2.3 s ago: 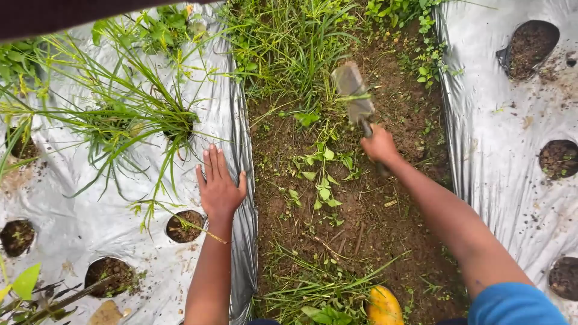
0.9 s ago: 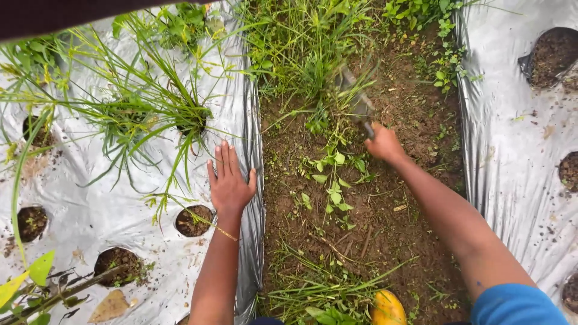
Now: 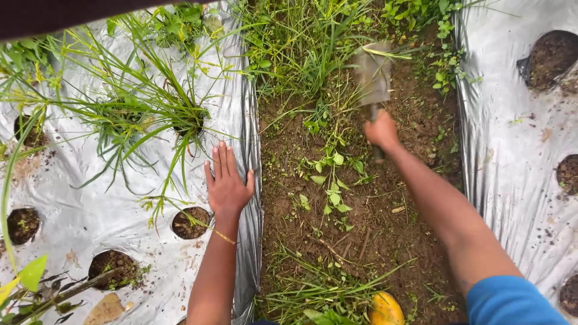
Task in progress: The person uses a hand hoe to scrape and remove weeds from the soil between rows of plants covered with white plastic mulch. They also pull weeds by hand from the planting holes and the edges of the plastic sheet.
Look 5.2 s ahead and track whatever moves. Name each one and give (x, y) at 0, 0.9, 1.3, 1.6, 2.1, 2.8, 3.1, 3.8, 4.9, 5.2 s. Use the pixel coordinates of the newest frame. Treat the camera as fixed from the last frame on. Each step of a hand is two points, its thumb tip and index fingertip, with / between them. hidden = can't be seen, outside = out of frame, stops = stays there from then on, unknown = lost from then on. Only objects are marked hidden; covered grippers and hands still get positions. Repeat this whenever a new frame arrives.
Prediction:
cleaver-shaped hand hoe with dark handle: (373, 92) (377, 90) (394, 83) (384, 90) (368, 84) (357, 107) (353, 137) (355, 228) (360, 252) (376, 251)
bunch of cut leafy weeds: (331, 181) (331, 181) (331, 181) (331, 181) (331, 181) (331, 181) (342, 191) (341, 248) (350, 266) (370, 294)
right hand: (362, 129)/(370, 125) (369, 124)/(373, 120) (376, 124)/(383, 121) (369, 127)/(376, 120) (366, 117)/(371, 118) (360, 146)/(362, 138) (375, 171)/(374, 163) (391, 248)/(380, 236) (391, 278)/(380, 261) (385, 324)/(379, 303)

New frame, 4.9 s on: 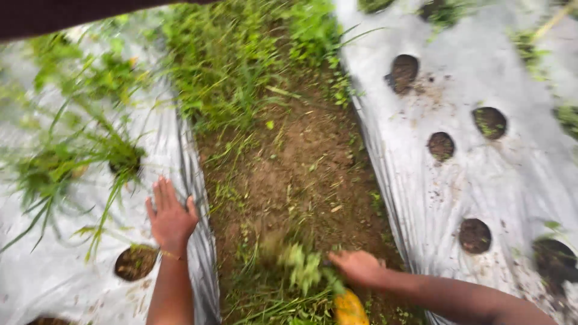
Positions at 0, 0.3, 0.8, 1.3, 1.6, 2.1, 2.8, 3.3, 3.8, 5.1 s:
cleaver-shaped hand hoe with dark handle: (312, 254) (321, 246) (343, 228) (343, 161) (340, 177) (330, 184) (314, 180) (308, 181) (305, 187) (314, 188)
bunch of cut leafy weeds: (304, 268) (324, 286) (319, 294) stops
left hand: (190, 198)/(167, 180) (190, 197)/(164, 179) (217, 192)/(201, 171) (345, 131)/(290, 75) (336, 171)/(290, 105) (311, 155)/(265, 100) (300, 154)/(261, 112) (300, 163)/(263, 125) (279, 153)/(238, 124) (242, 172)/(230, 164)
right hand: (343, 270)/(330, 257) (343, 310)/(334, 292) (366, 260)/(364, 256) (357, 202)/(359, 183) (356, 218)/(358, 198) (346, 232)/(346, 212) (330, 221)/(332, 204) (328, 218)/(325, 204) (326, 222)/(323, 209) (330, 218)/(327, 206)

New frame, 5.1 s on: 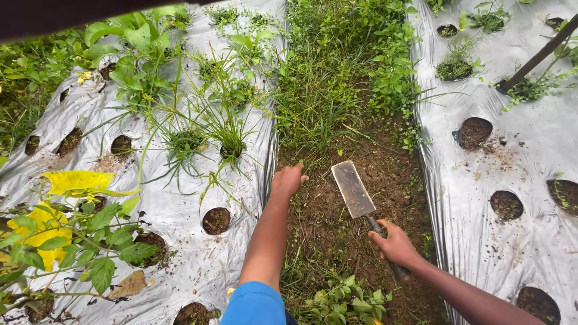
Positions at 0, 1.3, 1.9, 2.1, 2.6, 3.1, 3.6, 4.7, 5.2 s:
cleaver-shaped hand hoe with dark handle: (363, 208) (374, 211) (351, 229) (345, 275) (345, 302) (387, 202) (368, 171) (364, 173) (380, 157)
bunch of cut leafy weeds: (347, 302) (347, 302) (347, 302) (336, 306) (325, 315) (332, 299) stops
left hand: (307, 181)/(299, 173) (291, 199)/(293, 199) (282, 189)/(281, 196) (279, 194)/(276, 196) (279, 189)/(279, 195) (278, 196)/(268, 176) (272, 198)/(258, 170) stops
right hand: (371, 237)/(371, 227) (376, 232)/(380, 223) (372, 259)/(366, 240) (383, 290)/(362, 276) (374, 314)/(360, 305) (382, 221)/(386, 219) (370, 198)/(375, 186) (376, 199)/(372, 184) (386, 184)/(388, 173)

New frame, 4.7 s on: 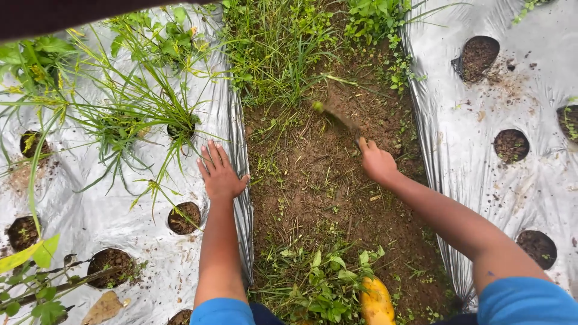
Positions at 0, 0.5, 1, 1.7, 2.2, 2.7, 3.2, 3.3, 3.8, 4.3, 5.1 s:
cleaver-shaped hand hoe with dark handle: (350, 129) (368, 105) (358, 131) (367, 126) (347, 139) (337, 159) (340, 159) (342, 157) (340, 154) (339, 148) (331, 152)
left hand: (248, 177)/(218, 146) (248, 181)/(221, 147) (249, 180)/(222, 146) (277, 151)/(268, 148) (295, 165)/(304, 170) (288, 174)/(298, 179) (286, 171)/(293, 175) (286, 171)/(293, 175) (279, 166)/(287, 169) (279, 165)/(286, 169) (290, 172)/(294, 173)
right hand: (366, 158)/(361, 140) (376, 139)/(378, 124) (376, 152)/(372, 143) (362, 134)/(363, 150) (339, 151)/(346, 150) (336, 176)/(343, 173) (336, 177)/(345, 172) (338, 176)/(347, 172) (336, 174)/(343, 169) (341, 166)/(347, 161) (332, 170)/(335, 165)

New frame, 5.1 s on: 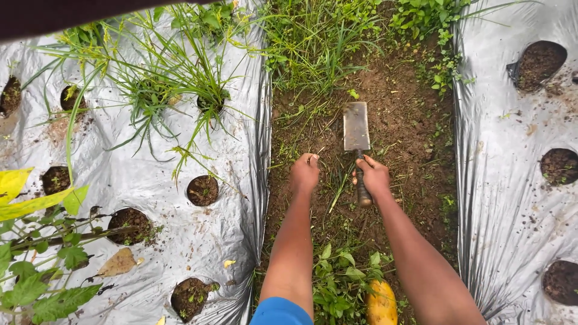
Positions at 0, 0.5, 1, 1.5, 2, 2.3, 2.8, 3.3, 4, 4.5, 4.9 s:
cleaver-shaped hand hoe with dark handle: (358, 144) (356, 152) (362, 144) (357, 144) (416, 87) (387, 125) (376, 131) (360, 114) (373, 89) (352, 107) (362, 118)
left hand: (313, 159)/(317, 161) (324, 153)/(328, 154) (315, 157)/(318, 159) (313, 145)/(314, 147) (281, 148)/(267, 139) (264, 146)/(253, 128) (258, 150)/(247, 125) (260, 150)/(248, 126) (264, 150)/(249, 126) stops
right hand: (357, 163)/(360, 159) (355, 170)/(358, 165) (364, 165)/(368, 157) (365, 163)/(367, 154) (402, 118)/(407, 117) (385, 143)/(390, 141) (374, 152)/(382, 146) (354, 136)/(359, 128) (360, 112)/(365, 103) (351, 131)/(354, 120) (359, 141)/(364, 129)

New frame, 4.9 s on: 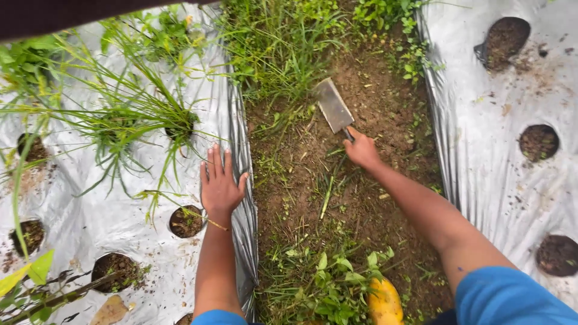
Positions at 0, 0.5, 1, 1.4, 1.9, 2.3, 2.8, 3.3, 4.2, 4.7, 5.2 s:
cleaver-shaped hand hoe with dark handle: (341, 120) (334, 130) (335, 116) (345, 113) (331, 119) (342, 117) (349, 109) (325, 124) (343, 244) (351, 231) (364, 320)
bunch of cut leafy weeds: (333, 283) (333, 283) (333, 283) (333, 283) (333, 283) (333, 283) (333, 283) (333, 283) (337, 292) (338, 289) (340, 318)
right hand: (342, 144)/(345, 131) (342, 156)/(342, 142) (334, 143)/(343, 132) (335, 138)/(344, 129) (338, 148)/(340, 136) (346, 146)/(351, 134) (343, 134)/(352, 124) (335, 156)/(335, 142) (380, 251)/(360, 239) (386, 246)/(367, 236) outside

